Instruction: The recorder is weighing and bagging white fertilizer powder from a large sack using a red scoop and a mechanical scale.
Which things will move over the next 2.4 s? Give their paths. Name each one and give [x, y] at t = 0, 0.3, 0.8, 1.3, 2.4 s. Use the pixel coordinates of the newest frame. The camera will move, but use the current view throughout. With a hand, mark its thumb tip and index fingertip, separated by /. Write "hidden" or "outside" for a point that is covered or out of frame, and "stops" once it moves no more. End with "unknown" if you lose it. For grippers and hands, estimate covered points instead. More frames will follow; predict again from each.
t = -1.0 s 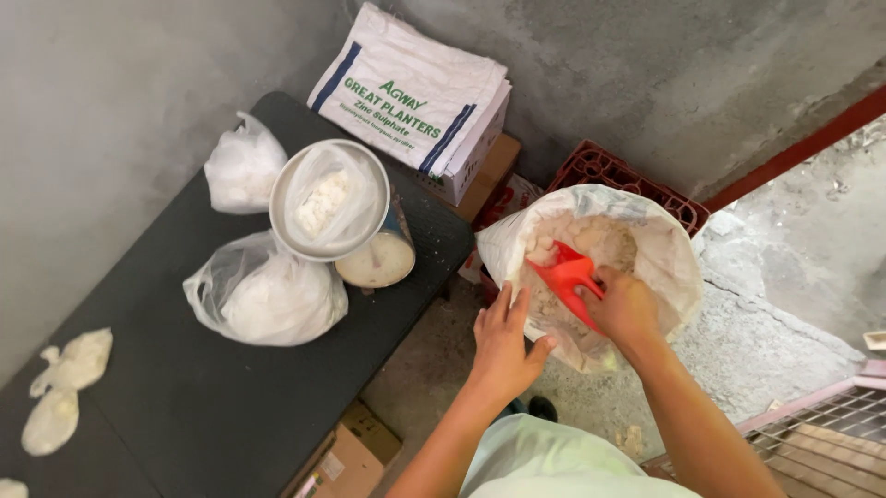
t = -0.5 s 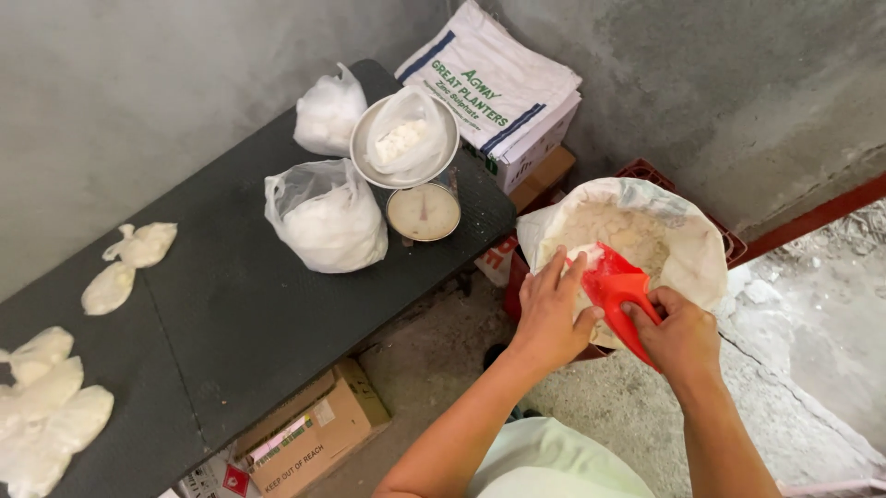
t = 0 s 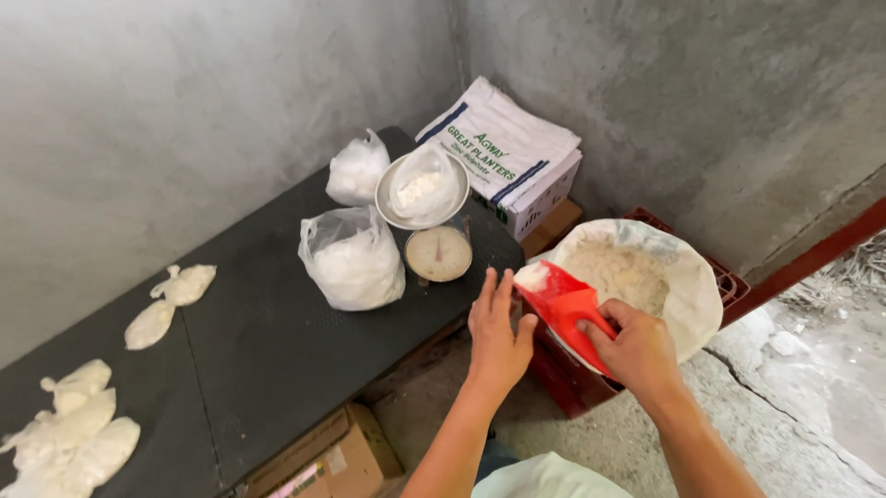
red plastic scoop: [568, 310] [509, 279] [414, 199] [386, 177] [546, 287]
left hand: [531, 319]/[506, 274] [466, 280]/[439, 239] [374, 217]/[357, 182] [382, 196]/[378, 175] [470, 292]/[465, 256]
right hand: [584, 323]/[600, 320] [525, 294]/[539, 292] [422, 208]/[439, 203] [399, 169]/[403, 165] [556, 297]/[567, 305]

